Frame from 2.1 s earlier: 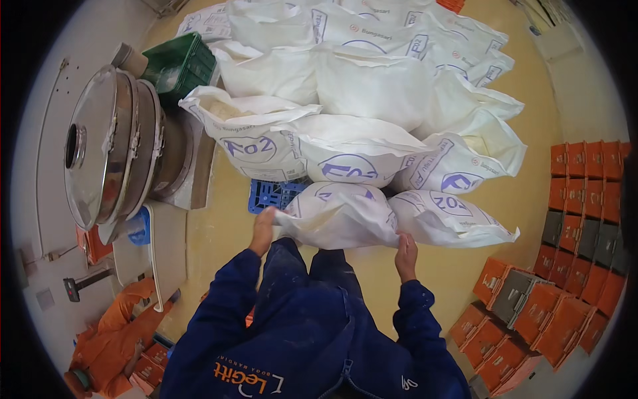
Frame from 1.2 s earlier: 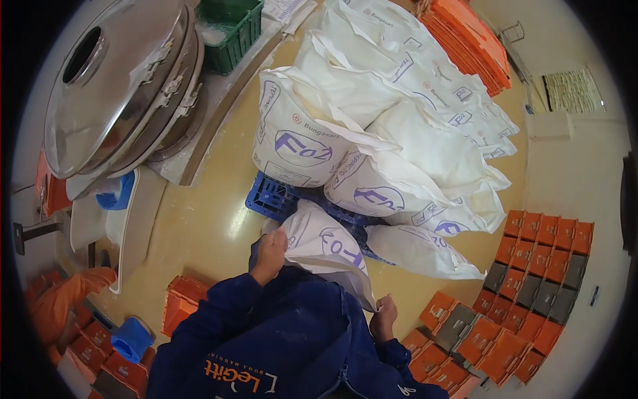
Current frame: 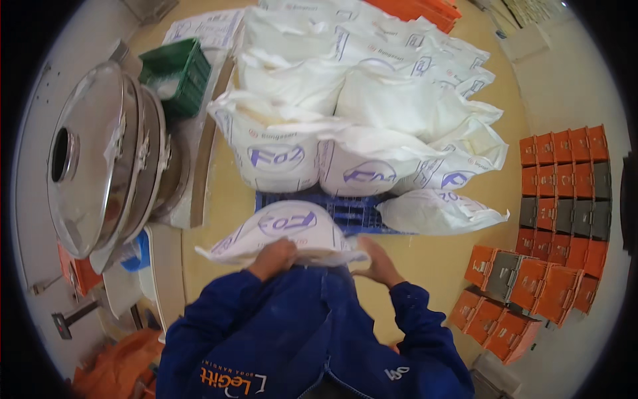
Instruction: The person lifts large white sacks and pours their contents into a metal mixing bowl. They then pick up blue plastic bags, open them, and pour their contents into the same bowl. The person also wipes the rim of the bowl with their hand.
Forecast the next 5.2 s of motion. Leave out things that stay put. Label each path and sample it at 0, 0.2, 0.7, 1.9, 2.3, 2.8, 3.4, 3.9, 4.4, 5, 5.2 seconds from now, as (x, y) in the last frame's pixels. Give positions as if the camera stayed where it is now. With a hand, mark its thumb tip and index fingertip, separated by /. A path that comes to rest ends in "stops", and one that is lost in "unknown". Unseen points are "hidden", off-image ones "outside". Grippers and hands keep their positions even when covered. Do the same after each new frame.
white flour sack with purple print: (284, 233) (280, 231) (289, 228) (330, 242) (349, 251) (356, 229) (290, 275) (71, 252) (70, 212) (47, 212) (53, 212)
left hand: (296, 259)/(293, 257) (286, 257)/(285, 254) (273, 260)/(263, 239) (384, 265)/(383, 247) (300, 215)/(289, 211) (302, 197)/(305, 197) (229, 308)/(227, 306) unknown
right hand: (348, 265)/(351, 246) (283, 259)/(286, 248) (285, 256)/(287, 247) (374, 270)/(372, 270) (404, 267)/(403, 263) unknown

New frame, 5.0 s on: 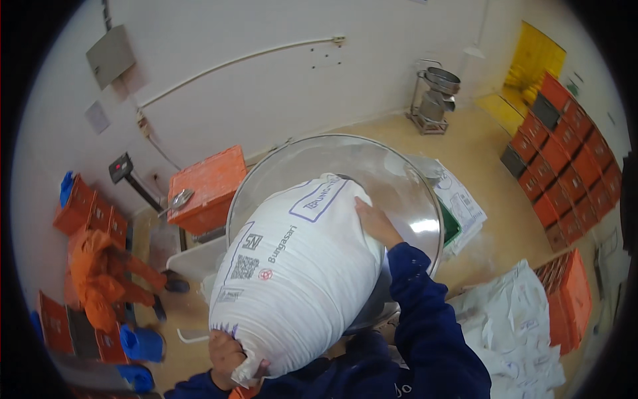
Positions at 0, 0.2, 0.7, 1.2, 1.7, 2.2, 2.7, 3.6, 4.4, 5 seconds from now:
white flour sack with purple print: (297, 271) (298, 275) (302, 273) (342, 228) (358, 214) (361, 182) (361, 182) (347, 205) (320, 156) (339, 161)
left hand: (270, 362)/(243, 361) (268, 357)/(246, 364) (264, 359)/(246, 358) (327, 128)/(331, 117) (373, 138)/(372, 132) (446, 275)/(455, 262) (343, 298)/(330, 277) (332, 287)/(310, 276) (318, 207)/(300, 207) (338, 220)/(328, 211)
right hand: (358, 206)/(360, 201) (352, 210)/(359, 214) (440, 248)/(448, 235) (433, 259)/(444, 246) (430, 259)/(439, 245) (435, 258)/(443, 248) (440, 256)/(448, 244) (383, 181)/(404, 142) (313, 65)/(325, 54) (357, 76)/(367, 76)

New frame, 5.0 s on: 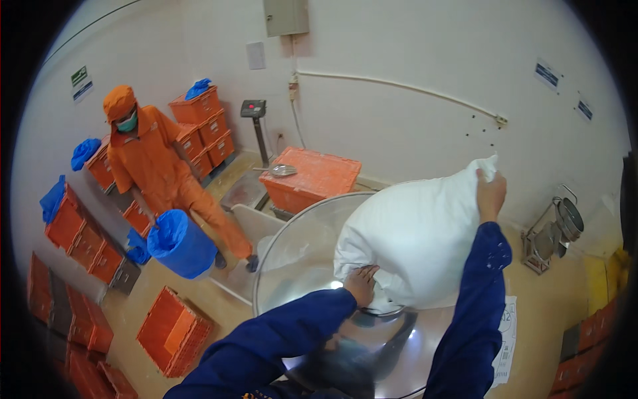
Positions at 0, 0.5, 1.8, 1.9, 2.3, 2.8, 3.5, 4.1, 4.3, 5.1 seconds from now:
white flour sack with purple print: (414, 242) (421, 252) (390, 329) (404, 321) (409, 302) (386, 327) (385, 336) (302, 284) (296, 289) (332, 321)
left hand: (372, 291)/(372, 276) (325, 320)/(326, 295) (336, 297)/(345, 274) (346, 289)/(352, 264) (353, 260)/(355, 252) outside/(385, 391) (314, 325)/(319, 347) (236, 257)/(242, 269) (236, 290)/(242, 300) (234, 349)/(240, 358)
right hand: (480, 171)/(490, 175) (479, 187)/(500, 182) outside (446, 398)/(460, 395) (492, 377)/(502, 370) (449, 381)/(443, 376) outside (285, 232)/(295, 248) (230, 280)/(240, 287) (297, 394)/(311, 394)

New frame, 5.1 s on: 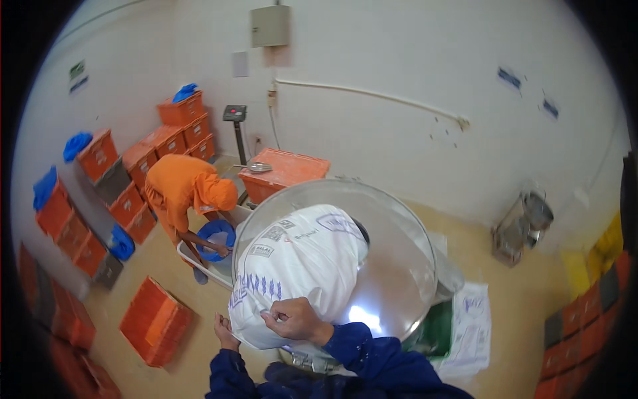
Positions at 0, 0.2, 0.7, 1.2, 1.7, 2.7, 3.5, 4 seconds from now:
white flour sack with purple print: (297, 271) (312, 278) (383, 298) (362, 295) (343, 189) (393, 234) (444, 216) (410, 190)
left hand: (215, 314)/(220, 321) (198, 307)/(208, 317) (402, 371)/(388, 365) (284, 285)/(283, 301) (205, 24)/(200, 54) (322, 132)/(338, 119) (491, 103)/(489, 92) (327, 289)/(310, 265)
right hand: (265, 316)/(277, 319) (329, 324)/(340, 330) (431, 336)/(428, 348) (445, 314)/(442, 328) (568, 135)/(562, 167) (500, 251)/(506, 245) (517, 252)/(526, 244) (498, 178)/(507, 176)

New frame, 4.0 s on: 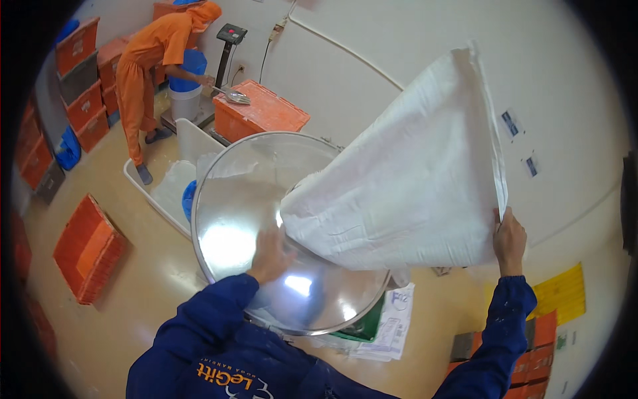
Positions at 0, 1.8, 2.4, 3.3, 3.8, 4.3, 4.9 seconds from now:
white flour sack with purple print: (414, 185) (435, 173) (434, 180) (440, 170) (442, 207) (453, 332) (432, 369)
left hand: (292, 253)/(280, 223) (296, 246)/(299, 220) (299, 246)/(306, 211) (299, 240)/(297, 196) (290, 168)/(288, 159) (433, 227)/(435, 213) (405, 271)/(410, 265)
right hand: (497, 213)/(504, 215) (553, 174)/(558, 161) (544, 140)/(551, 136) (558, 117)/(563, 117) unknown

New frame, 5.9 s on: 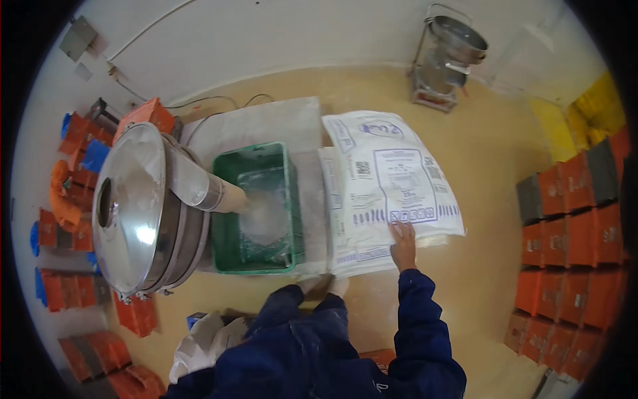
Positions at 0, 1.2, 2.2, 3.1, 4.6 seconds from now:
white flour sack with purple print: (394, 180) (314, 217) hidden hidden hidden
left hand: (256, 345)/(259, 341) (182, 372)/(196, 359) (177, 333)/(174, 326) unknown
right hand: (398, 245)/(391, 226) (260, 240)/(261, 232) (105, 226)/(100, 215) (109, 209)/(113, 194) (122, 307)/(124, 302)

